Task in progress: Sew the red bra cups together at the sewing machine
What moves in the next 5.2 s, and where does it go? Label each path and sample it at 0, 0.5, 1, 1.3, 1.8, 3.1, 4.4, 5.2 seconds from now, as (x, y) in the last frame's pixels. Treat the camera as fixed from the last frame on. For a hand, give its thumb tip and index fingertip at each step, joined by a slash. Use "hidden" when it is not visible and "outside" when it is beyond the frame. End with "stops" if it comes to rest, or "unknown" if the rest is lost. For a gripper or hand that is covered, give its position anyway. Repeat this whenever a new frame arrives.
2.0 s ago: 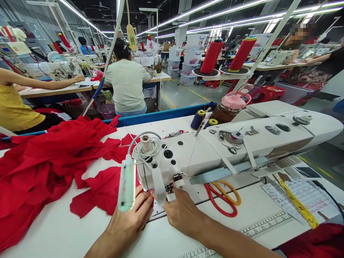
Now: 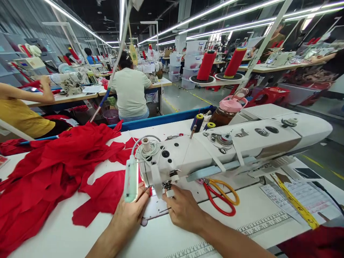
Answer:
red bra: (110, 192) (106, 203) outside (145, 233) (146, 231) (150, 222) stops
left hand: (141, 199)/(151, 194) (132, 214)/(135, 216) outside (110, 213)/(113, 208) (151, 256)/(152, 231) (148, 233)/(147, 204) (146, 230)/(154, 217) (146, 229)/(157, 219)
right hand: (173, 204)/(164, 202) (166, 208)/(160, 207) outside (194, 201)/(187, 200) (170, 217)/(160, 216) (160, 248)/(153, 203) (161, 243)/(152, 209) (161, 246)/(153, 198)

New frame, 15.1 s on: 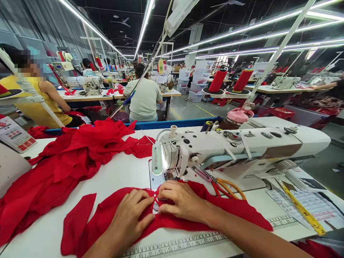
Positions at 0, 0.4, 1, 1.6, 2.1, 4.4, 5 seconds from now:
stack of red bras: (320, 249) (320, 249) (320, 249) (320, 249) (320, 249) outside outside
left hand: (151, 213)/(155, 203) (148, 226)/(155, 201) (150, 233)/(155, 200) (144, 229)/(156, 200) (141, 232)/(156, 200) outside outside
right hand: (158, 211)/(160, 202) (167, 227)/(159, 203) (170, 228)/(159, 202) stops

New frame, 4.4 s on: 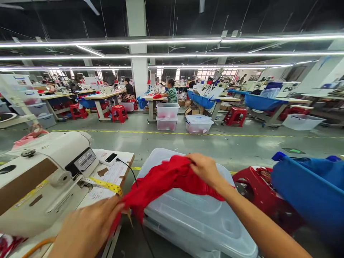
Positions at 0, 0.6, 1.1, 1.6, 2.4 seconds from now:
stack of red bras: (172, 176) (178, 173) (179, 175) (180, 173) (179, 180)
clear plastic lidded bin: (193, 211) (193, 211) (194, 204) (191, 201) (191, 208)
left hand: (117, 199)/(124, 193) (146, 207)/(149, 198) (138, 206)/(152, 189) (138, 187)/(143, 175) (138, 200)/(146, 193)
right hand: (190, 162)/(184, 160) (226, 187)/(234, 187) (231, 208)/(231, 205) (231, 201)/(237, 205) (233, 194)/(236, 194)

